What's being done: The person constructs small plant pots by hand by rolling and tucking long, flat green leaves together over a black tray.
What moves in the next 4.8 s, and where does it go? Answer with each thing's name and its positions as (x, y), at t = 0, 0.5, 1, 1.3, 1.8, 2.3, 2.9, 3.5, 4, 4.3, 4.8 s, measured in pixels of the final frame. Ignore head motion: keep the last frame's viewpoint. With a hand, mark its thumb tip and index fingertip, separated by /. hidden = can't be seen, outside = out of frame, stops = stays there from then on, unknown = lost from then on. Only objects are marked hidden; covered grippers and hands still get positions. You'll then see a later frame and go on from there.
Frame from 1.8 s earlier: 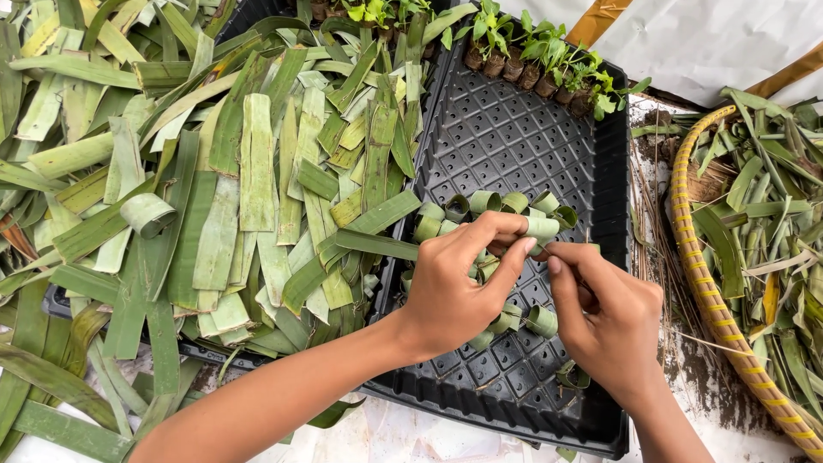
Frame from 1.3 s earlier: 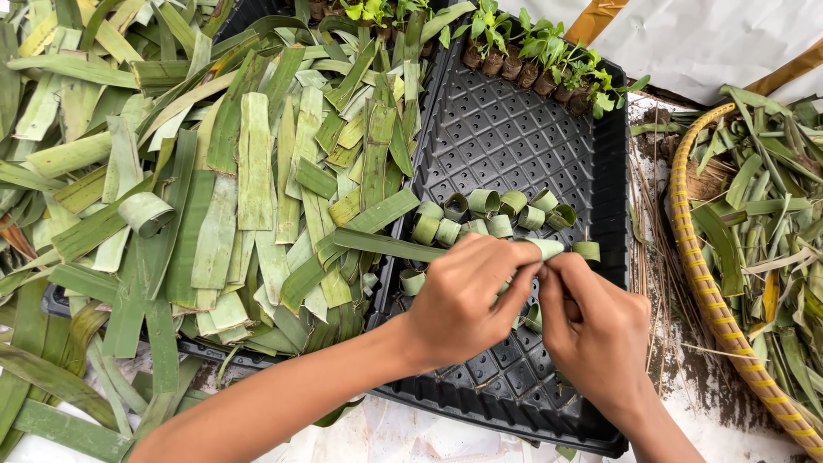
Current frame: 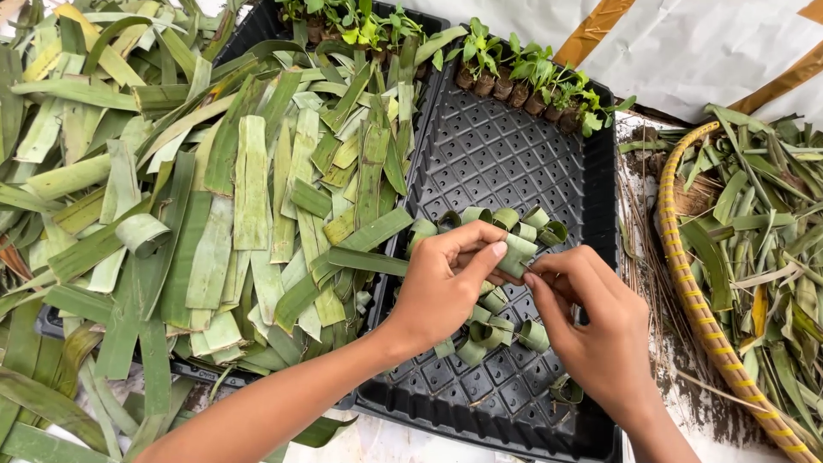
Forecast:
thin wooden stick: (707, 387) (682, 377) (691, 356) (692, 367) (690, 374) (689, 382) (692, 358) (688, 340) (681, 308) (699, 346) (675, 302)
left hand: (506, 249)/(519, 254) (502, 246)/(512, 252) (503, 248)/(516, 249) (510, 252)/(522, 263) (511, 257)/(525, 256) (511, 259)/(524, 261) (522, 270)/(526, 259) (523, 260)/(521, 274) (520, 257)/(519, 263) (511, 266)/(502, 267) (523, 261)/(532, 258)
right hand: (531, 277)/(537, 280) (533, 275)/(528, 273) (536, 270)/(532, 275) (539, 273)/(541, 282) (543, 275)/(541, 280) (542, 278)/(542, 279) (536, 272)/(540, 280) (535, 280)/(542, 291) (537, 272)/(542, 280) (533, 280)/(537, 277) (561, 271)/(552, 257)

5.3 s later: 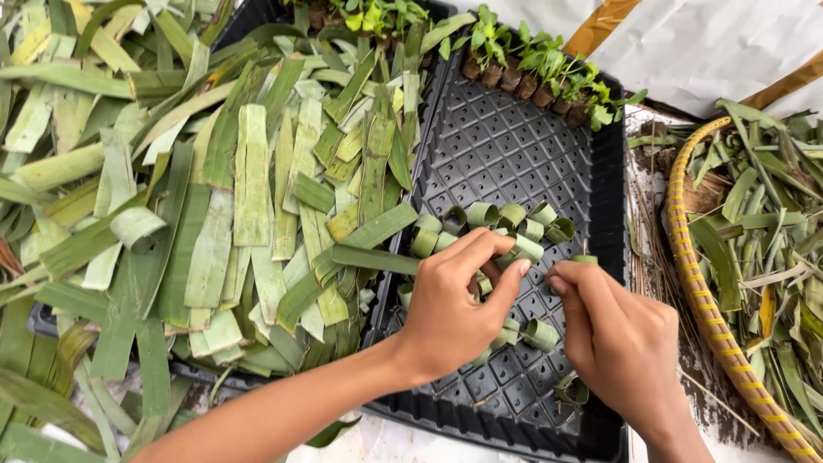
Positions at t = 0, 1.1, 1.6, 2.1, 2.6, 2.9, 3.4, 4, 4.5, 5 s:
rolled pale green leaf ring: (522, 251) (526, 254) (512, 269) hidden hidden hidden hidden hidden hidden hidden
yellow-green leaf strip: (306, 147) (306, 147) (306, 147) (306, 147) (306, 147) (306, 147) (306, 147) (318, 133) (349, 90) (478, 195)
thin wooden stick: (714, 399) hidden hidden (692, 380) stops
left hand: (522, 262)/(519, 265) (529, 271)/(521, 245) (502, 285)/(511, 267) (486, 306)/(498, 274) (332, 275)/(354, 261) (262, 231)/(284, 210) (278, 261)/(270, 221) (271, 262)/(270, 224) (302, 198)/(297, 156) (447, 220)/(459, 210)
right hand: (564, 279)/(560, 279) (566, 271)/(558, 270) (548, 268)/(541, 249) (518, 265)/(516, 261) (389, 220)/(401, 210) (366, 201)/(359, 179) (317, 162)/(299, 91) (322, 120)/(314, 66) (354, 85)/(358, 55) (514, 195)/(525, 160)

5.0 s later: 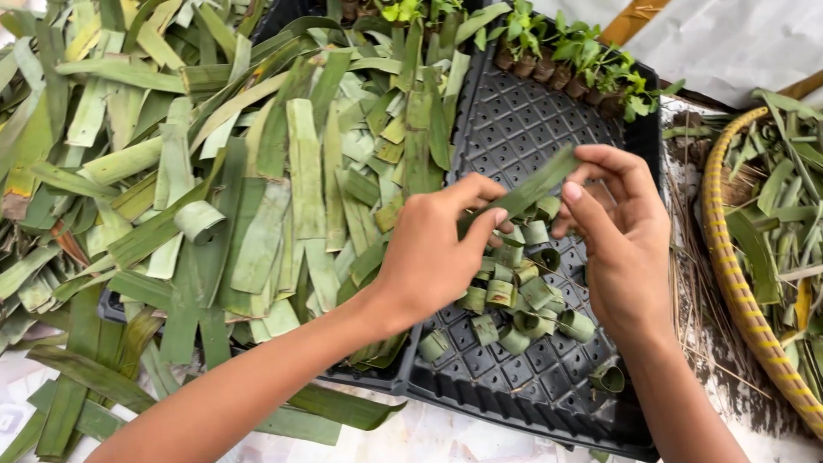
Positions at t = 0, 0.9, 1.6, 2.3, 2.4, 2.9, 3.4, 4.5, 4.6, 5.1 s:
yellow-green leaf strip: (530, 188) (608, 255) (575, 247) (580, 233) (584, 236) (618, 233) (624, 234) (577, 222) (572, 219) (597, 232)
thin wooden stick: (714, 365) (714, 365) (714, 365) (714, 365) (714, 365) (714, 365) (714, 365) (739, 347) (742, 345) (752, 344)
left hand: (501, 213)/(511, 202) (605, 248)/(619, 258) (573, 234)/(598, 232) (582, 232)/(595, 210) (583, 231)/(594, 212) (592, 238)/(603, 226) (619, 256)/(626, 238) (571, 226)/(576, 232) (568, 219)/(573, 226) (593, 238)/(601, 232)
right hand: (568, 188)/(579, 153) (634, 236)/(619, 244) (609, 249)/(607, 229) (578, 275)/(598, 240) (587, 271)/(620, 248) (618, 250)/(625, 254) (625, 253)/(628, 256) (586, 260)/(567, 257) (609, 251)/(587, 243) (615, 263)/(613, 221)

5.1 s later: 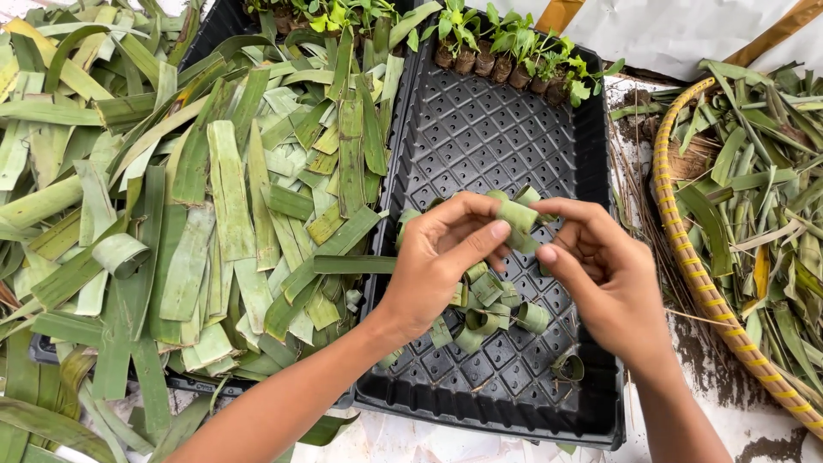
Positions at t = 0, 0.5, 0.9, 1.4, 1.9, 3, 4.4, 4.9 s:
yellow-green leaf strip: (517, 223) (537, 248) (542, 233) (547, 242) (525, 222) (512, 216) (521, 239) (520, 245)
thin wooden stick: (697, 318) hidden hidden hidden hidden (697, 342) (704, 358) (693, 328)
left hand: (506, 230)/(515, 222) (514, 251)/(523, 240) (515, 240)/(524, 238) (523, 252)/(527, 249) (507, 236)/(514, 232) (508, 228)/(509, 225) (505, 231)/(517, 235) (510, 233)/(520, 241)
right hand: (538, 251)/(535, 209) (546, 276)/(537, 230) (552, 254)/(552, 256) (543, 246)/(545, 255) (534, 259)/(544, 243) (564, 247)/(549, 257) (546, 258)/(539, 264) (547, 256)/(542, 272)

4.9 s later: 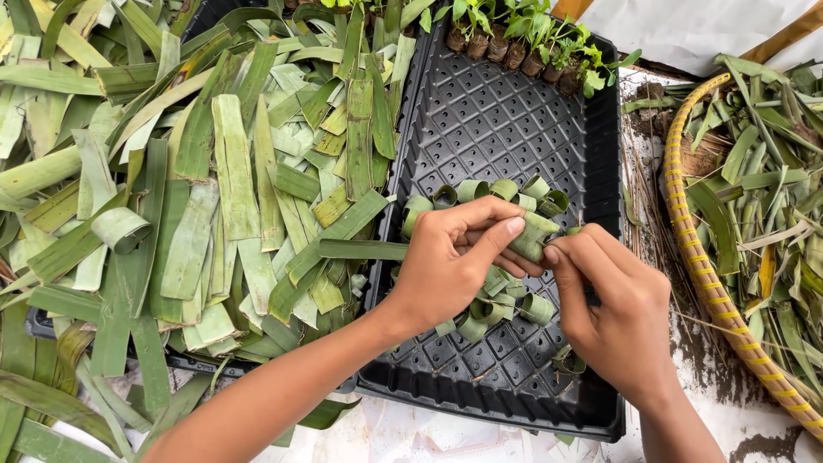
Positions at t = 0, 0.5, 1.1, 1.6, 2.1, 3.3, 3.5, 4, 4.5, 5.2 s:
yellow-green leaf strip: (532, 237) (528, 242) (522, 229) (527, 222) (534, 226) (536, 222) (519, 205) (509, 222) (519, 225) (506, 263)
thin wooden stick: (707, 327) (708, 340) (703, 320) hidden hidden hidden hidden hidden (663, 235) (665, 224)
left hand: (523, 224)/(533, 232) (520, 229)/(530, 239) (514, 215)/(522, 229) (511, 224)/(523, 219) (521, 231)/(529, 217) (532, 237)/(535, 235) (524, 217)/(527, 222) (514, 227)/(510, 201) (498, 241)/(525, 217) (505, 245)/(497, 261)
right hand: (560, 248)/(553, 265) (550, 253)/(553, 278) (552, 244)/(546, 244) (552, 238)/(548, 242) (549, 240)/(546, 250) (579, 228)/(566, 234) (593, 227)/(585, 225) (544, 264)/(545, 269) (549, 268)/(545, 249) (519, 283)/(523, 272)

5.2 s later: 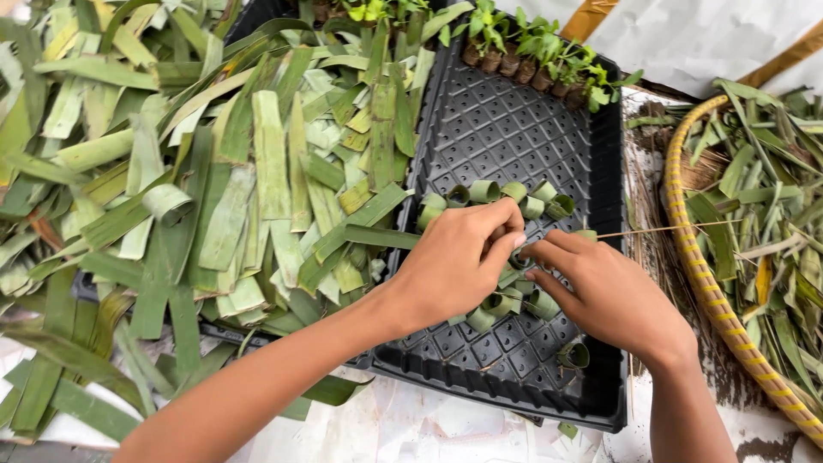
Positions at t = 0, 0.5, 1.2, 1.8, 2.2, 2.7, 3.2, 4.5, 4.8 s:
dark green leaf strip with pale underside: hidden hidden hidden (328, 143) (406, 105) (509, 222) (537, 223) (523, 221) (523, 224)
left hand: (517, 234)/(509, 249) (329, 227)/(337, 214) (325, 207)/(325, 203) (304, 182)/(301, 167) (363, 160)/(370, 139) (506, 238)/(514, 231) (527, 231)/(531, 234) (509, 223)/(528, 205) (507, 228)/(535, 215)
right hand: (527, 277)/(530, 268) (393, 209)/(403, 185) (383, 183)/(385, 185) (343, 119)/(335, 115) (441, 74)/(444, 75) (541, 209)/(537, 205) (559, 231)/(550, 224) (523, 231)/(539, 228) (520, 225)/(537, 245)

